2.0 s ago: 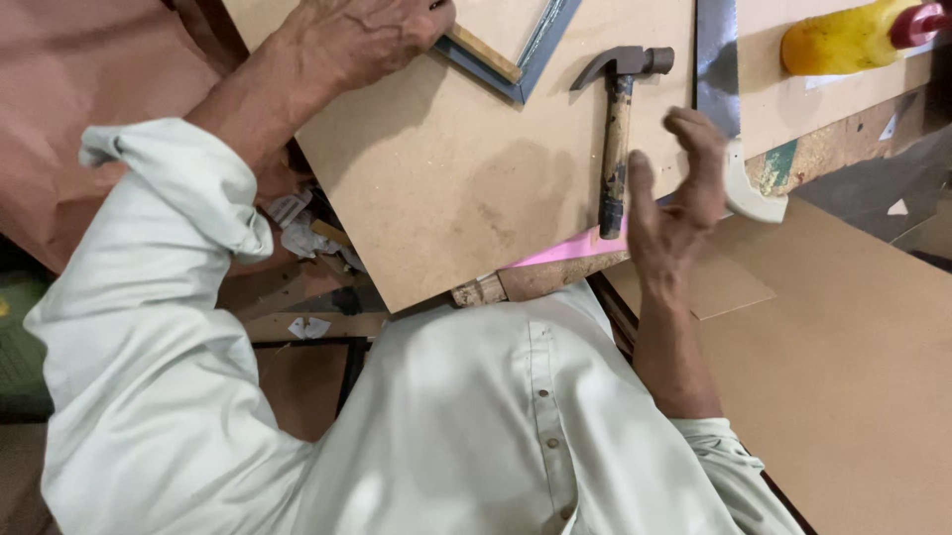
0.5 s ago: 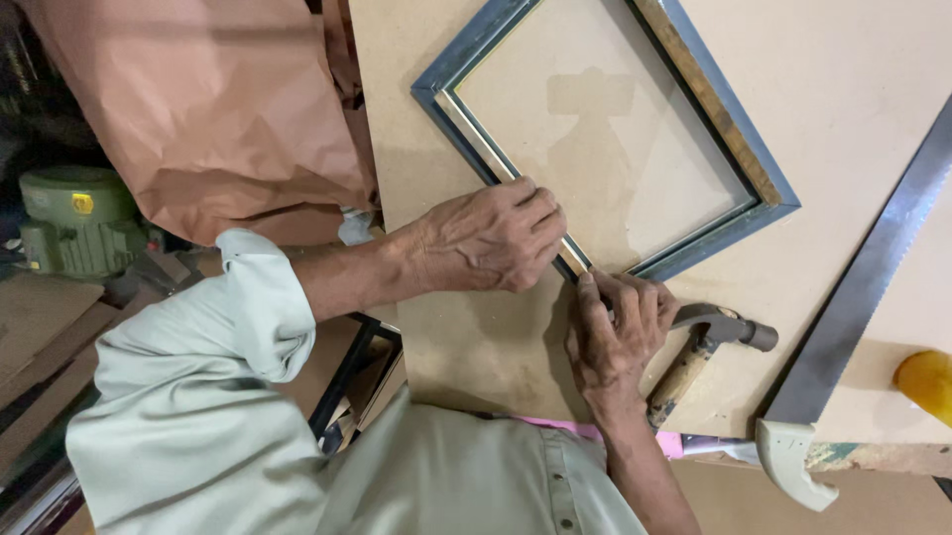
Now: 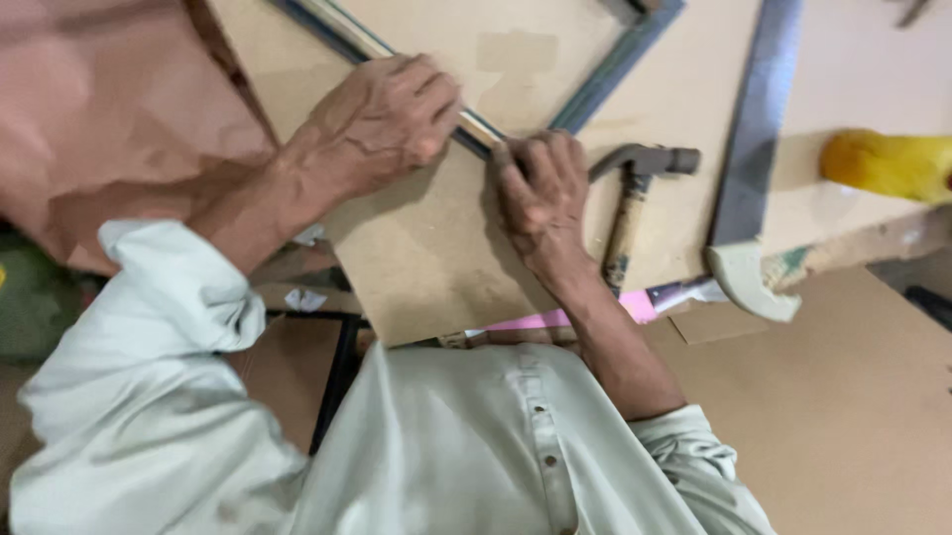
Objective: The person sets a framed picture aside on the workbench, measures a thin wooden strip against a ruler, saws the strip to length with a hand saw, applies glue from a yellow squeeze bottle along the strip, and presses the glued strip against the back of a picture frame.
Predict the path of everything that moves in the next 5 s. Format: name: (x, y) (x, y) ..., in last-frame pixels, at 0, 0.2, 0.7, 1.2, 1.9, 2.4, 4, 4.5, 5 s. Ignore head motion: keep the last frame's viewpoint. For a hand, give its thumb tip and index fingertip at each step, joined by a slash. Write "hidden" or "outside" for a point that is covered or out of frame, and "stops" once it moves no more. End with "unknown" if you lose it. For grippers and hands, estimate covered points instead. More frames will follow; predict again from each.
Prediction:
claw hammer with wooden handle: (632, 208) (632, 208) (633, 198) (683, 107) outside hidden hidden outside outside
hand saw with pale handle: (751, 156) (751, 156) (732, 133) outside outside hidden outside stops
blue-grey picture frame with glass: (483, 37) (464, 24) (510, 39) stops
left hand: (425, 125)/(433, 104) (427, 117)/(457, 97) (636, 268)/(623, 195) (683, 129)/(682, 65) outside outside unknown
right hand: (502, 187)/(501, 150) (531, 227)/(554, 192) (700, 289)/(751, 255) (763, 126)/(829, 91) outside (787, 168)/(948, 165) (625, 315)/(649, 285) (633, 377)/(653, 347) (607, 368)/(611, 333)

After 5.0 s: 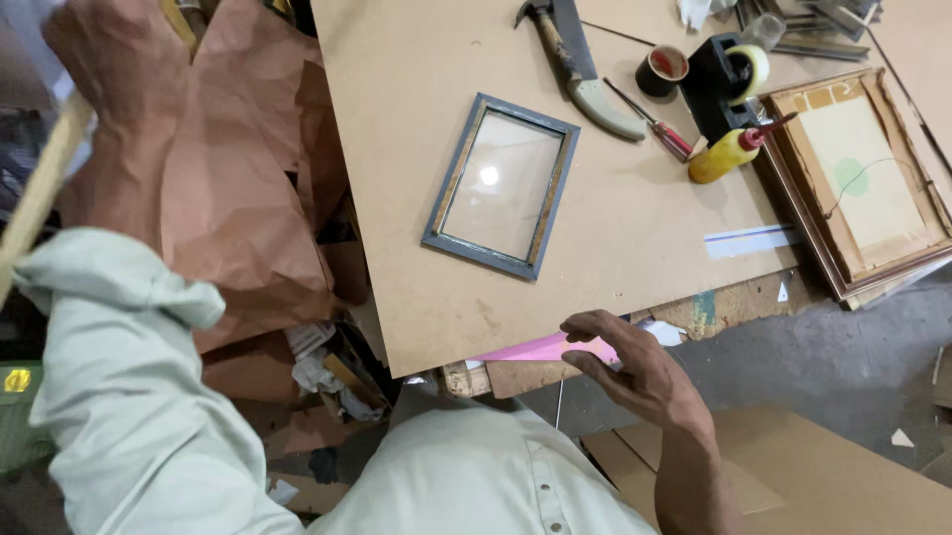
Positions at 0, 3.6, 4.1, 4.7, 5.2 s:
long thin wooden strip: hidden (705, 350) (734, 305) hidden hidden
right hand: (578, 345)/(576, 315) (741, 403)/(746, 412) (779, 340)/(790, 353) (621, 391)/(640, 360) outside

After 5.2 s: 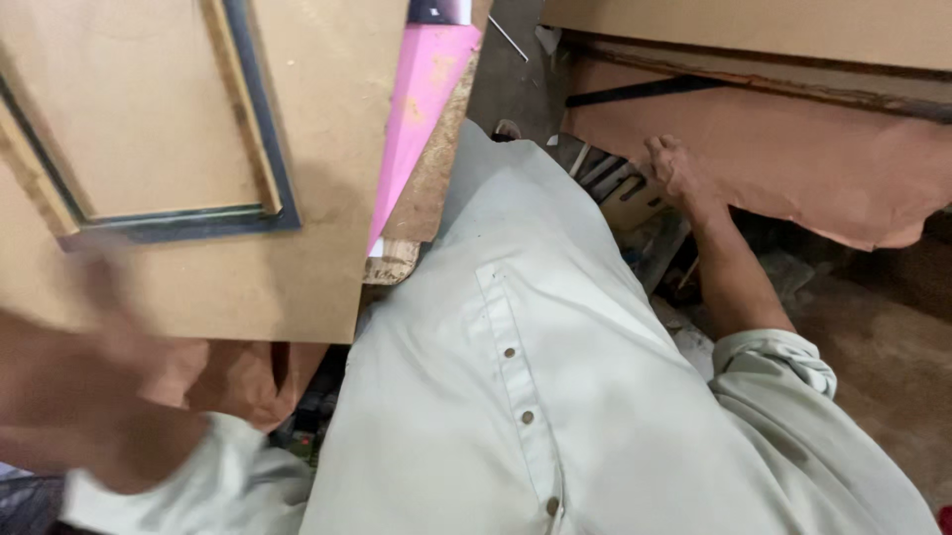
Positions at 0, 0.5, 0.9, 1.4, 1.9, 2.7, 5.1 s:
medium-length pale wooden strip: hidden hidden outside outside outside (771, 94) outside
right hand: (628, 155)/(637, 136) (554, 201)/(563, 187) (555, 207)/(577, 178) (566, 211)/(595, 177) (611, 120)/(655, 76) (731, 153)/(716, 129) (666, 41)/outside

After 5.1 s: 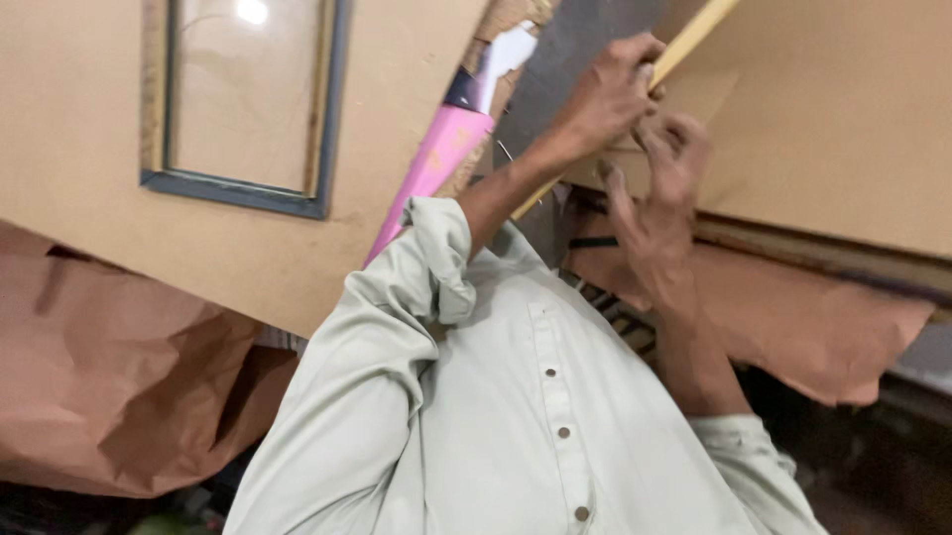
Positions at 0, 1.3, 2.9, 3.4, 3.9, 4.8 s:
medium-length pale wooden strip: (632, 97) outside outside outside outside outside
right hand: (627, 154)/(658, 112) outside outside outside outside outside

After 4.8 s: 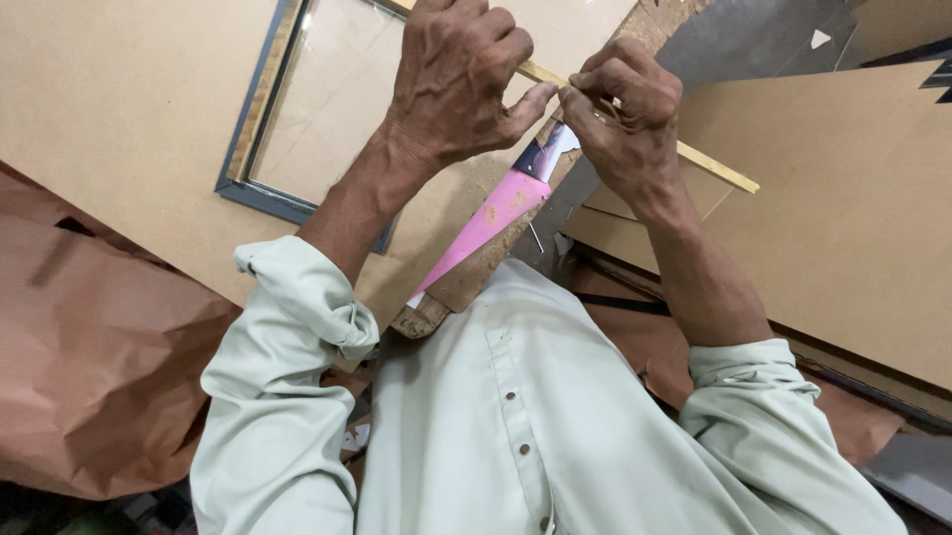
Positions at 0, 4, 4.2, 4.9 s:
hand saw with pale handle: hidden (672, 219) (723, 212) (701, 2)
medium-length pale wooden strip: (565, 89) hidden (490, 123) (399, 127)
right hand: (574, 93)/(583, 97) (652, 328)/(682, 326) (684, 319)/(697, 320) (682, 205)/(701, 194)

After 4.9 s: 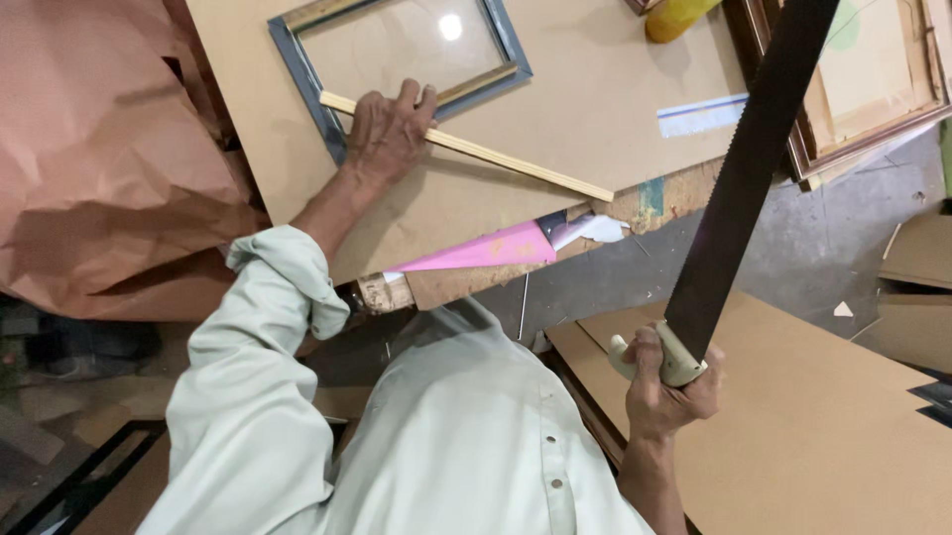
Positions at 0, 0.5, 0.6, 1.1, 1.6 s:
claw hammer with wooden handle: hidden hidden outside outside (523, 157)
hand saw with pale handle: (744, 186) (778, 184) (734, 229) (812, 154) (818, 313)
medium-length pale wooden strip: (467, 147) outside outside outside (545, 226)
left hand: (433, 120)/(433, 87) outside outside outside (527, 202)/(566, 171)
right hand: (652, 337)/(673, 337) (699, 312)/(731, 310) (692, 319)/(726, 313) (703, 332)/(739, 331) (714, 372)/(730, 376)

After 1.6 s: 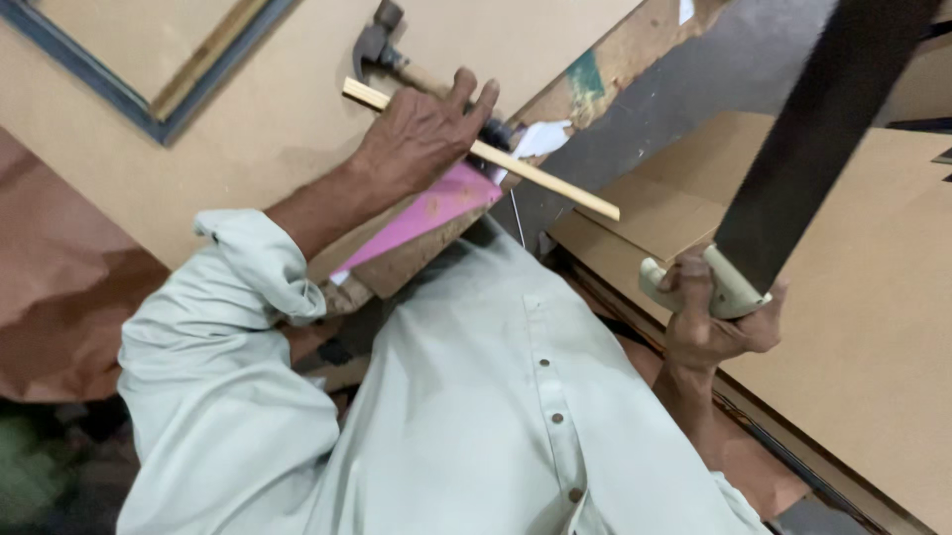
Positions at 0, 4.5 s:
claw hammer with wooden handle: (424, 80) (460, 161)
hand saw with pale handle: (811, 149) (504, 146)
medium-length pale wooden strip: (482, 150) (477, 122)
left hand: (453, 129)/(480, 75) (469, 130)/(455, 133)
right hand: (706, 253)/(724, 251) (514, 229)/(524, 220)

